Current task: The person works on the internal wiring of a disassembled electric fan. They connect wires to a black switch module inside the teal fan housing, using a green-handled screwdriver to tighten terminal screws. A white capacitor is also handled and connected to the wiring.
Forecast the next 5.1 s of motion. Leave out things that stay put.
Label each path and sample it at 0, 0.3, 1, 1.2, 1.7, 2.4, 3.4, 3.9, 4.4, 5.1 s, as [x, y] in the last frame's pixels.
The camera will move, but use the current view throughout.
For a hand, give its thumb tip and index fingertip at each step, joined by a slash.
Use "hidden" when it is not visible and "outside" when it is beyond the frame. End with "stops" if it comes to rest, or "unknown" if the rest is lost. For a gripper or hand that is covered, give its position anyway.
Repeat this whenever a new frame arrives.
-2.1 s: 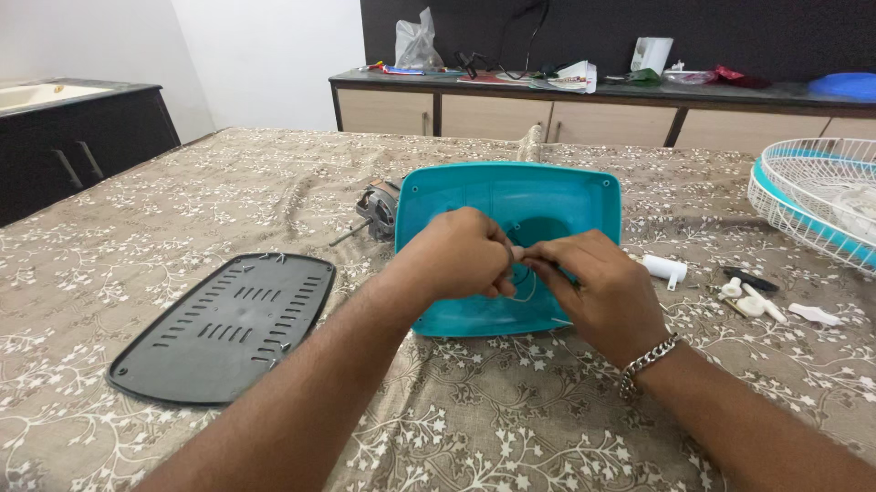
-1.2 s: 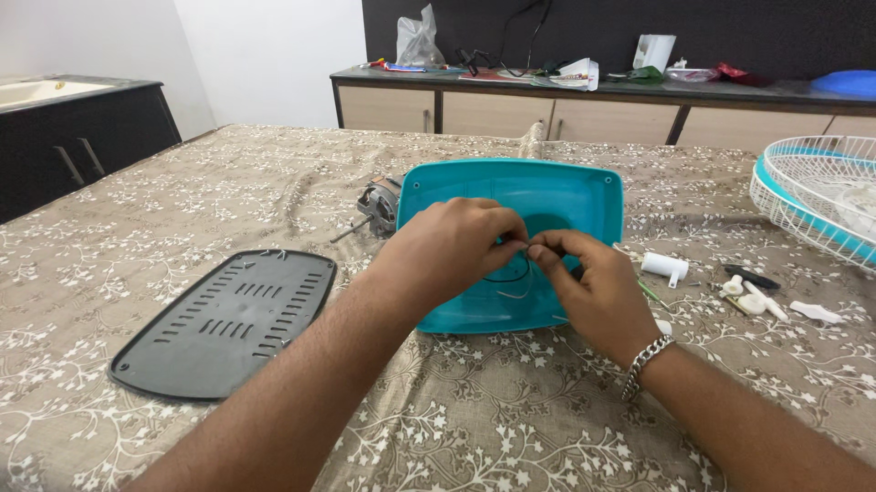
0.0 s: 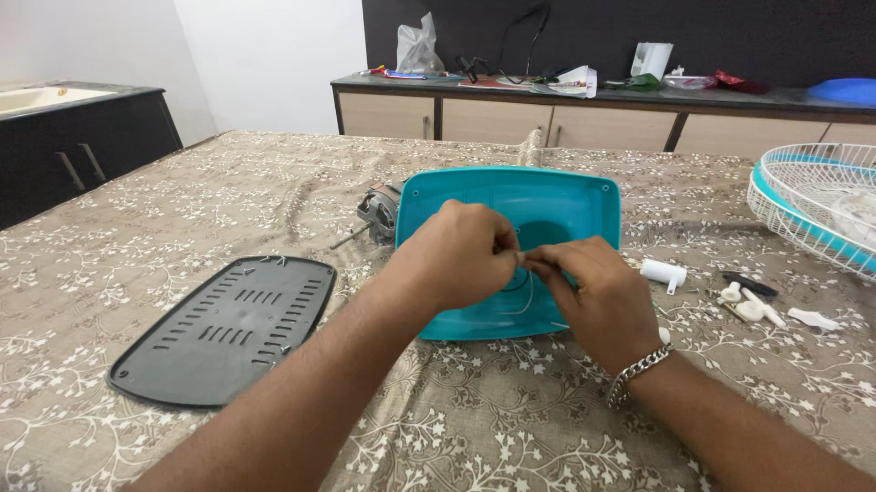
bunch of thin wires: [524, 268] [525, 268] [523, 268] [523, 270] [524, 266] [524, 269] [516, 272] [522, 267] [527, 270] [498, 267]
left hand: [513, 254]/[513, 253] [512, 266]/[520, 240] [511, 259]/[513, 255] [504, 261]/[504, 267] [517, 268]/[516, 246] [513, 263]/[508, 260] [510, 266]/[511, 270] [509, 265]/[517, 247] [508, 262]/[513, 262] [418, 181]/[392, 184]
right hand: [535, 269]/[536, 254] [536, 260]/[539, 251] [534, 267]/[535, 256] [533, 270]/[533, 260] [535, 263]/[538, 251] [536, 266]/[536, 256] [534, 274]/[528, 260] [537, 261]/[539, 254] [535, 267]/[540, 256] [516, 286]/[519, 273]

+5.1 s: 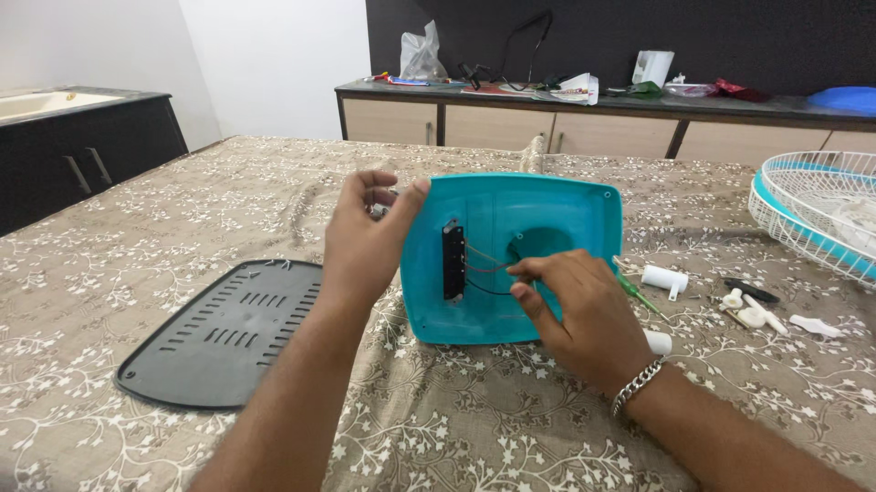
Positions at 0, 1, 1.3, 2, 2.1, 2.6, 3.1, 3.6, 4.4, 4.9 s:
bunch of thin wires: [498, 271] [488, 266] [478, 266] [484, 268] [485, 268] [491, 270] [479, 267] stops
left hand: [420, 185]/[394, 189] [450, 258]/[450, 254] [445, 258]/[449, 254] [455, 273]/[446, 250] stops
right hand: [517, 289]/[520, 276] [487, 280]/[500, 265] [481, 276]/[482, 267] [488, 280]/[497, 264] [484, 290]/[496, 265] [512, 278]/[503, 281] [483, 277]/[492, 274] [471, 282]/[476, 280] [485, 271]/[486, 262] [472, 285]/[480, 271]

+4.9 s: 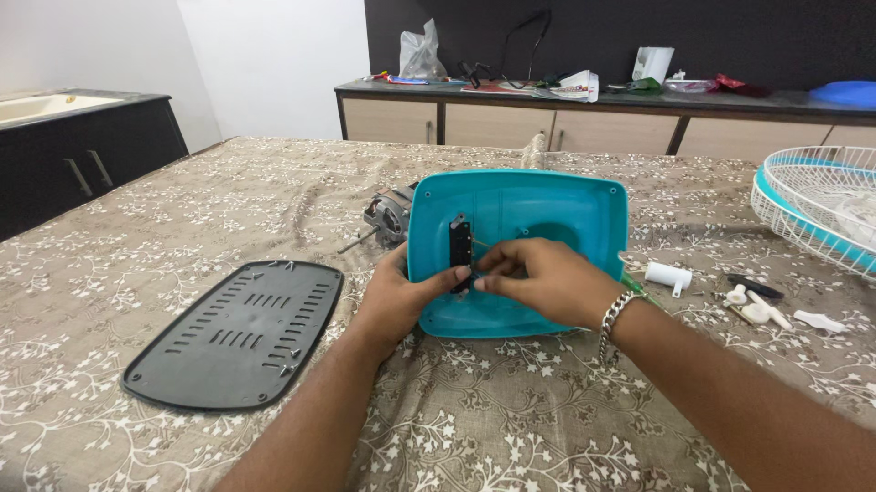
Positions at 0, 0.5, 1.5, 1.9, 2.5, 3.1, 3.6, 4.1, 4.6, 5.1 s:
teal fan base housing: [517, 254] [518, 253] [538, 254] [514, 249] stops
black switch module: [460, 254] [461, 254] [484, 265] [457, 253] stops
bunch of thin wires: [480, 267] [484, 269] [516, 249] [513, 251] [483, 255] stops
left hand: [463, 274]/[452, 250] [465, 274]/[452, 246] [484, 216]/[469, 228] [457, 225]/[453, 200] [437, 226]/[441, 227] [435, 229]/[441, 223] [460, 250]/[444, 229] [459, 246]/[443, 229] [442, 234]/[449, 231] [441, 240]/[445, 234]
right hand: [479, 284]/[486, 270] [482, 292]/[494, 286] [525, 248]/[526, 237] [528, 258]/[526, 247] [475, 242]/[481, 226] [479, 244]/[482, 242] [480, 250]/[476, 233] [474, 242]/[477, 237] stops

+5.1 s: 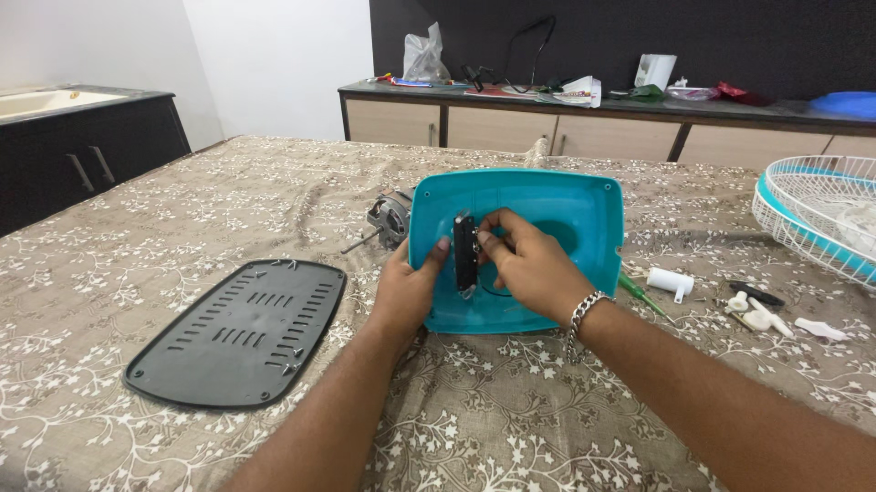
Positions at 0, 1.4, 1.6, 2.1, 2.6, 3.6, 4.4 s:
black switch module: [465, 254] [495, 297] [502, 301] stops
bunch of thin wires: [485, 253] [523, 263] [524, 264] [525, 256] [509, 258] [512, 263] [512, 265]
left hand: [446, 242]/[449, 236] [499, 286]/[473, 252] [495, 277]/[480, 278] [511, 243]/[499, 240] [506, 252]/[502, 246] [513, 260]/[505, 253] [510, 268]/[500, 265]
right hand: [481, 238]/[479, 234] [564, 296]/[536, 274] [562, 293]/[538, 279] [547, 264]/[547, 235] [524, 265]/[521, 257] [522, 267]/[524, 255] [525, 272]/[523, 259]

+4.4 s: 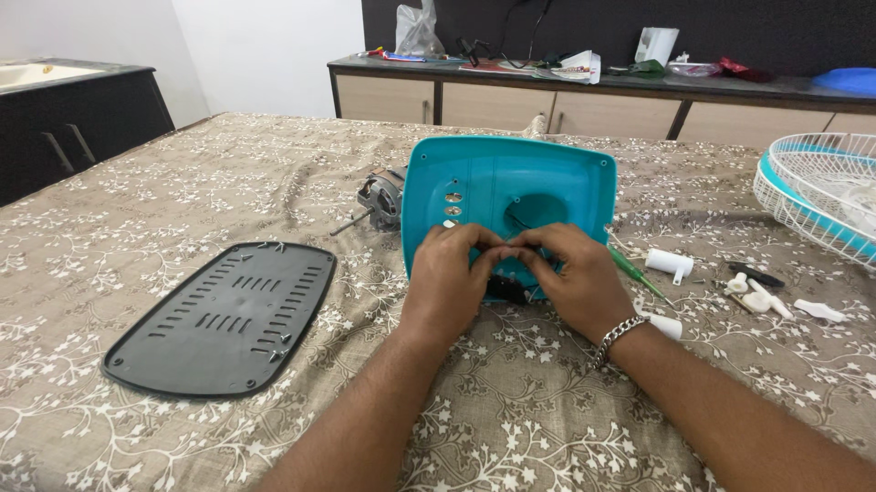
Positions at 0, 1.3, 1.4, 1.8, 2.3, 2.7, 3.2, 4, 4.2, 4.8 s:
bunch of thin wires: [508, 247] [509, 245] [509, 243] [511, 242] [529, 242] [536, 247] [523, 240] [517, 236] [511, 237] [509, 237]
green-handled screwdriver: [634, 272] [634, 272] [634, 272] [634, 272] [634, 272] [634, 272] [632, 273] [606, 176] [565, 218] [558, 233]
left hand: [505, 250]/[495, 247] [272, 176]/[308, 185] [180, 208]/[207, 203] outside/[63, 171] [518, 252]/[530, 212] [544, 234]/[540, 222] [514, 223]/[508, 212] [500, 213]/[498, 207] stops
right hand: [522, 255]/[519, 241] [520, 249]/[518, 241] [520, 250]/[519, 242] [523, 249]/[522, 240] [536, 236]/[543, 232] [603, 191]/[594, 218] [628, 278]/[639, 263] [576, 172]/[576, 179] [540, 208]/[558, 210] [539, 208]/[523, 216]

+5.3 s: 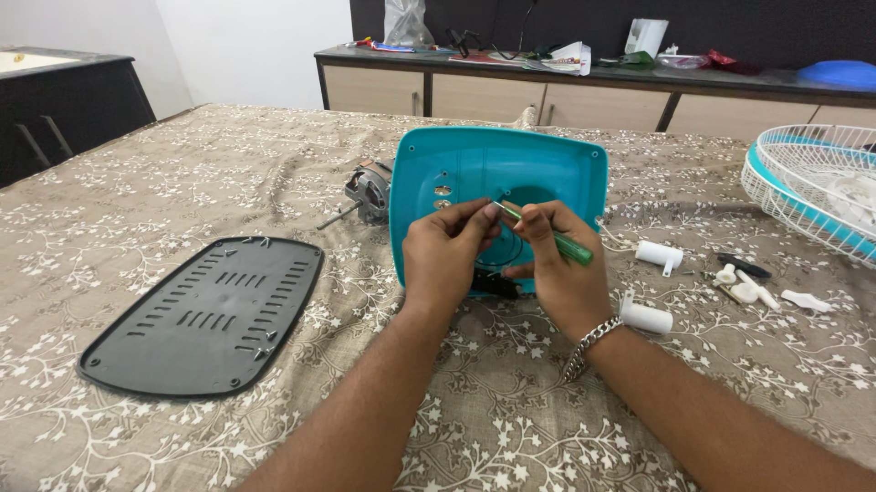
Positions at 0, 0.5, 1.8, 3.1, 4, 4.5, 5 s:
green-handled screwdriver: [545, 234] [547, 236] [542, 235] hidden hidden [630, 271] hidden
left hand: [491, 209]/[490, 205] [491, 216]/[491, 206] [486, 209]/[489, 203] [483, 209]/[483, 206] [489, 211]/[488, 211] [496, 220]/[495, 221] [472, 202]/[486, 244]
right hand: [532, 211]/[516, 221] [531, 215]/[516, 231] [524, 218]/[512, 223] [596, 268]/[604, 252] [505, 226]/[500, 212] [508, 227]/[511, 220] [506, 232]/[508, 221]

